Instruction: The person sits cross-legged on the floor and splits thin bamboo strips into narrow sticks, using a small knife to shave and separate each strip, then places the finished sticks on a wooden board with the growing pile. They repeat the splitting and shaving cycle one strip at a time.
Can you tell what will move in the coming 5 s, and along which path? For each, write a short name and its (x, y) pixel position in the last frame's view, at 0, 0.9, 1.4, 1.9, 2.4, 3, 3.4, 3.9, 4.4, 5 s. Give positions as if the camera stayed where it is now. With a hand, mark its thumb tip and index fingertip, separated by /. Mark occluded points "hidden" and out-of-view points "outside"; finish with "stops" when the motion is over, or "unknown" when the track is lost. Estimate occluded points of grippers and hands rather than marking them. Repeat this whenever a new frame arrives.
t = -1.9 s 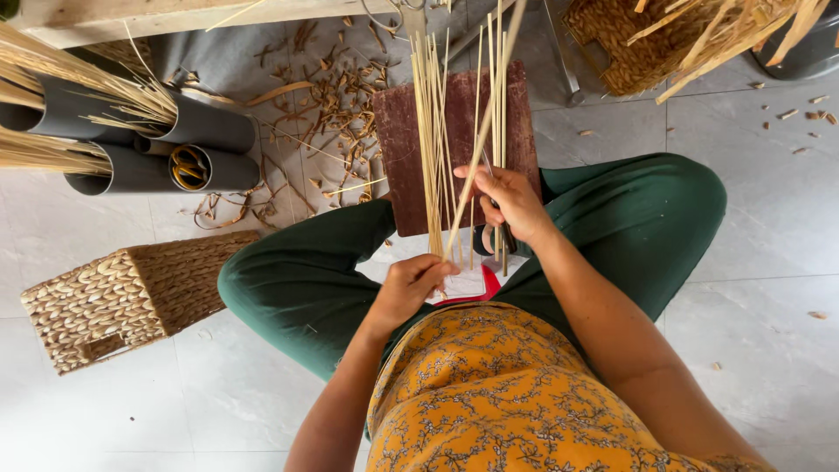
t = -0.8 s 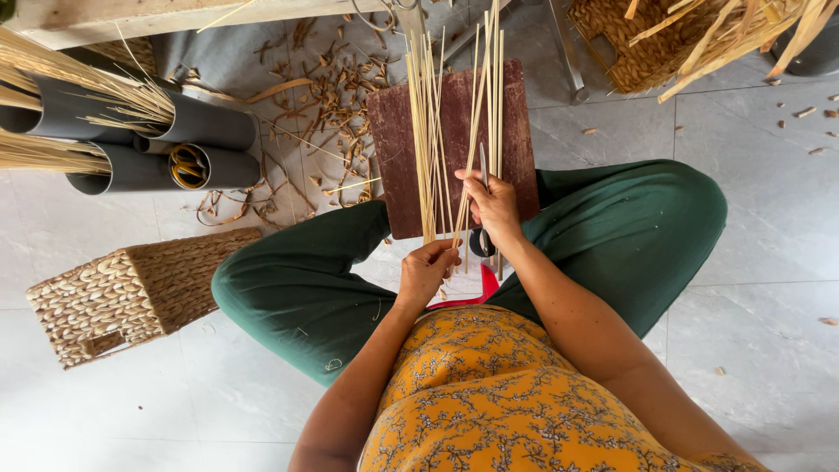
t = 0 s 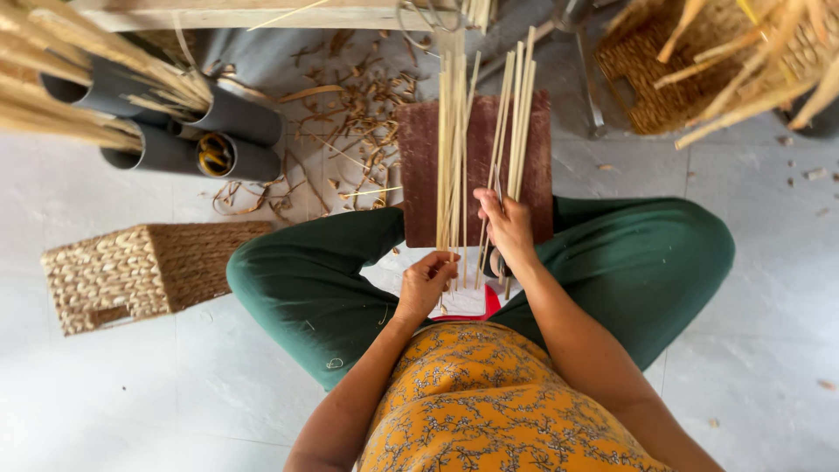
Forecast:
small black-handled knife: (499, 226) (335, 245) (148, 305) (237, 359) (349, 428) (379, 456) outside outside outside outside
long pale bamboo strip: hidden (271, 178) (148, 334) (91, 359) (231, 435) outside outside outside outside outside
left hand: (455, 265)/(458, 258) (217, 325)/(212, 320) (186, 346)/(191, 338) (191, 382)/(195, 375) outside outside outside outside outside outside
right hand: (484, 198)/(479, 193) (302, 232)/(304, 238) (152, 331)/(163, 326) (73, 370)/(87, 357) (323, 425)/(323, 422) (372, 445)/(357, 405) outside outside outside outside

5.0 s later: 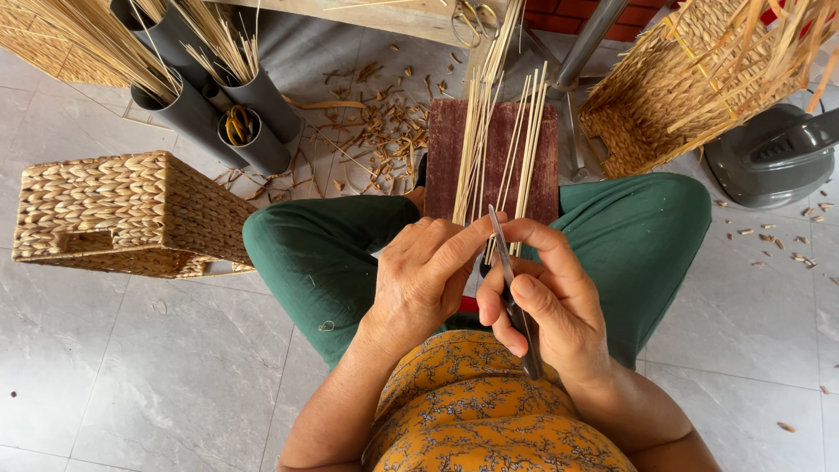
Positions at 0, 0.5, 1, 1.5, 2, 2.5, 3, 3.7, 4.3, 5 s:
small black-handled knife: (514, 291) (512, 284) (503, 277) (504, 267) (466, 296) (478, 272) (491, 255) (499, 246) (484, 255) (482, 250)
long pale bamboo strip: (482, 236) (485, 234) (481, 234) (490, 216) (440, 203) (452, 221) (403, 162) (384, 167) (407, 157) (409, 218)
narrow split bamboo stick: hidden hidden hidden hidden hidden hidden hidden (518, 145) (503, 128) (503, 128)
left hand: (469, 252)/(491, 215) (469, 252)/(493, 210) (478, 251)/(477, 228) (467, 229)/(442, 183) (460, 165)/(442, 163) (465, 213)/(455, 210) (419, 169)/(424, 164) (408, 202)/(408, 190) (404, 201)/(387, 179) (454, 238)/(455, 228)
right hand: (530, 278)/(502, 227) (524, 265)/(503, 223) (513, 260)/(493, 223) (509, 242)/(490, 219) (439, 260)/(432, 256) (464, 237)/(450, 227) (474, 233)/(460, 235) (477, 213)/(478, 220) (463, 249)/(461, 258) (482, 208)/(443, 217)

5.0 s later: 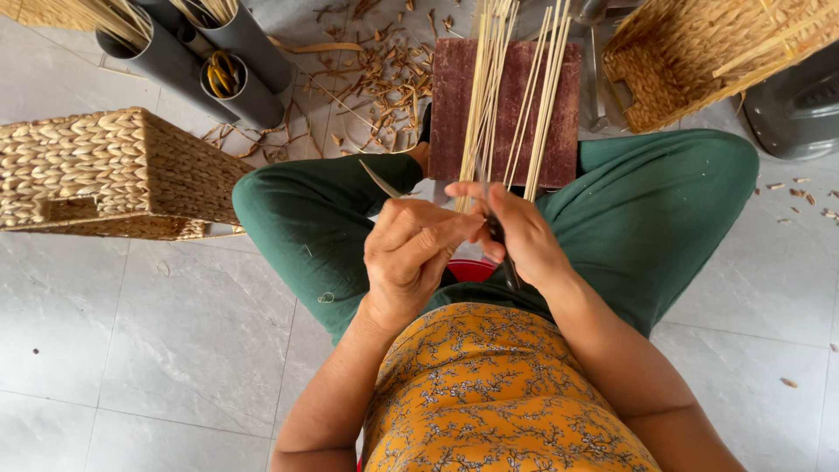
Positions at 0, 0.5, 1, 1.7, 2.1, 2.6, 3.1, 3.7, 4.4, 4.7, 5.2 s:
small black-handled knife: (497, 233) (505, 278) (502, 284) (503, 285) (506, 285) (510, 281) (502, 276) (494, 268) (460, 244) (477, 197) (488, 150)
long pale bamboo strip: (419, 210) (468, 229) (466, 235) (470, 234) (475, 236) (480, 233) (474, 229) (471, 221) (433, 193) (447, 217) (431, 227)
left hand: (469, 229)/(471, 221) (477, 236)/(464, 225) (476, 239)/(461, 228) (476, 239)/(467, 229) (475, 243)/(468, 233) (480, 246)/(477, 232) (469, 242)/(462, 235) (465, 233)/(463, 222) (433, 312)/(429, 334) (417, 348)/(399, 370) (365, 376)/(349, 398)
right hand: (498, 190)/(455, 196) (512, 259)/(481, 217) (508, 265)/(478, 226) (506, 264)/(481, 228) (507, 263)/(481, 227) (513, 262)/(481, 223) (506, 255)/(479, 224) (493, 245)/(475, 224) (450, 258)/(442, 210) (468, 201)/(468, 153) (488, 152)/(489, 109)

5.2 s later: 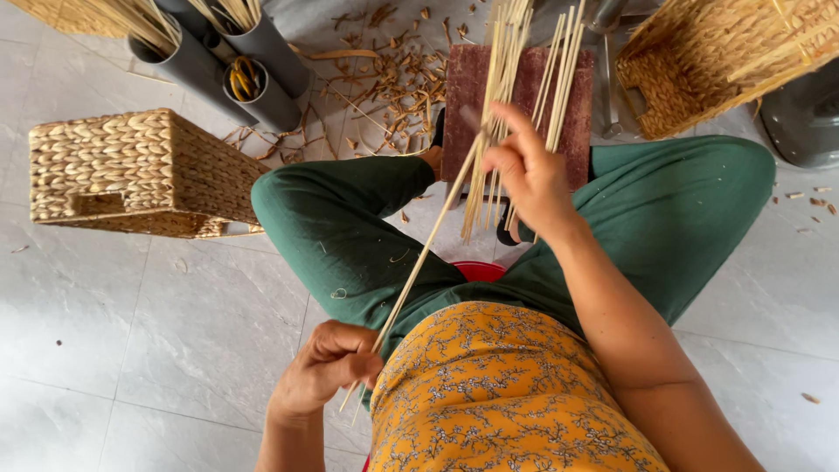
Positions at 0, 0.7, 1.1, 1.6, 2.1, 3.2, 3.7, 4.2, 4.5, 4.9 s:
small black-handled knife: (496, 151) (467, 236) (470, 227) (468, 203) (539, 166) (537, 146) (542, 159) (547, 184) (555, 176) (500, 197)
long pale bamboo strip: (439, 223) (426, 152) (365, 145) (445, 160) (539, 117) (533, 109) (533, 109) (533, 109) hidden hidden
hair-thin bamboo sliver: hidden hidden (440, 191) (408, 165) (408, 165) (408, 165) (408, 165) (408, 165) (408, 165) hidden
thin bamboo strip: hidden hidden hidden hidden hidden hidden hidden (548, 113) (546, 108) (398, 79)
left hand: (373, 362)/(357, 382) (423, 271)/(428, 281) (402, 249)/(407, 241) (435, 277)/(445, 270) (449, 240)/(454, 228) (467, 173)/(467, 162) (463, 181)/(464, 172) (455, 196)/(456, 187) (454, 194)/(455, 185) (447, 135)/(439, 113)
right hand: (496, 153)/(497, 112) (429, 224)/(427, 231) (437, 202)/(439, 212) (441, 180)/(439, 192) (531, 116)/(521, 117) (533, 132)/(539, 139) (535, 134)/(540, 140) (542, 144)/(543, 147) (542, 136)/(542, 138) (481, 200)/(479, 201)

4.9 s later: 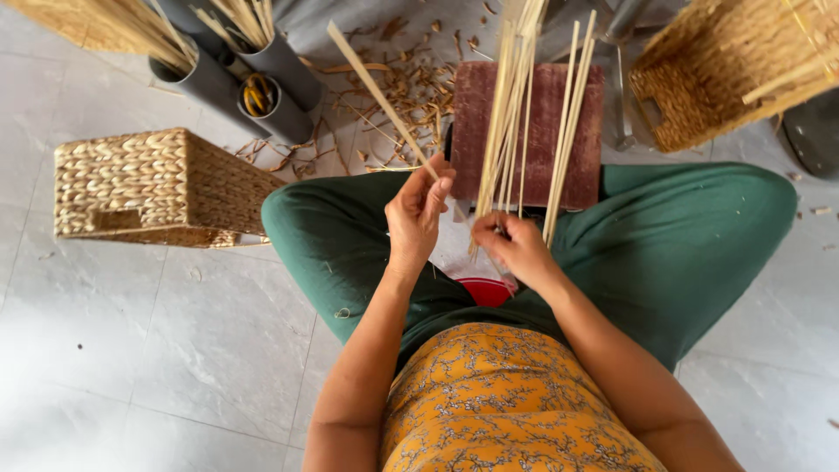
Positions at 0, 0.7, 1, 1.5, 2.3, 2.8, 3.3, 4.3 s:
small black-handled knife: (498, 233) (475, 263) (479, 261) (473, 242) (470, 314) stops
thin bamboo strip: (400, 125) (325, 234) (400, 153) (435, 243) (435, 266) (434, 269) (437, 268) (440, 264)
left hand: (445, 181)/(438, 158) (280, 196)/(282, 165) (263, 184)/(192, 153) (446, 298)/(465, 272) (448, 272)/(437, 251) (445, 277)/(436, 256) (446, 276)/(440, 255) (437, 283)/(442, 250)
right hand: (480, 237)/(478, 237) (454, 273)/(447, 267) (453, 274)/(455, 282) (447, 220)/(432, 232) (473, 294)/(443, 252) (471, 295)/(443, 257) (476, 294)/(447, 255) (474, 289)/(451, 257)

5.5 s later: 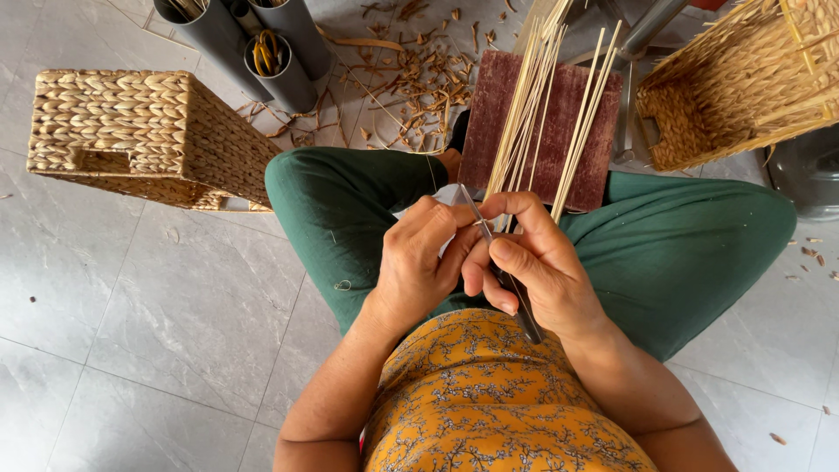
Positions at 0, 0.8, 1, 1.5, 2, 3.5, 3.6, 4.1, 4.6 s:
small black-handled knife: (501, 266) (470, 258) (455, 243) (475, 214) (545, 213) (540, 216) (533, 223) (502, 228) (520, 263)
thin bamboo strip: (475, 223) (441, 222) (433, 237) (327, 291) (443, 105) (527, 113) stops
flat bamboo strip: (540, 131) (540, 131) (540, 131) (540, 131) (540, 131) (535, 134) (509, 126) (461, 184) (481, 198)
left hand: (474, 232)/(476, 212) (466, 252)/(461, 242) (454, 292)/(436, 281) (142, 428)/(140, 421) (447, 242)/(439, 249) (493, 219)/(512, 206) (491, 208)/(506, 189) (500, 241)/(519, 228) (476, 212)/(474, 194)
right hand: (502, 241)/(483, 218) (468, 257)/(454, 232) (446, 233)/(433, 216) (462, 195)/(458, 188) (535, 173)/(534, 167) (526, 193)/(522, 201) (514, 202)/(507, 213) (482, 202)/(469, 222) (529, 242)/(496, 198)

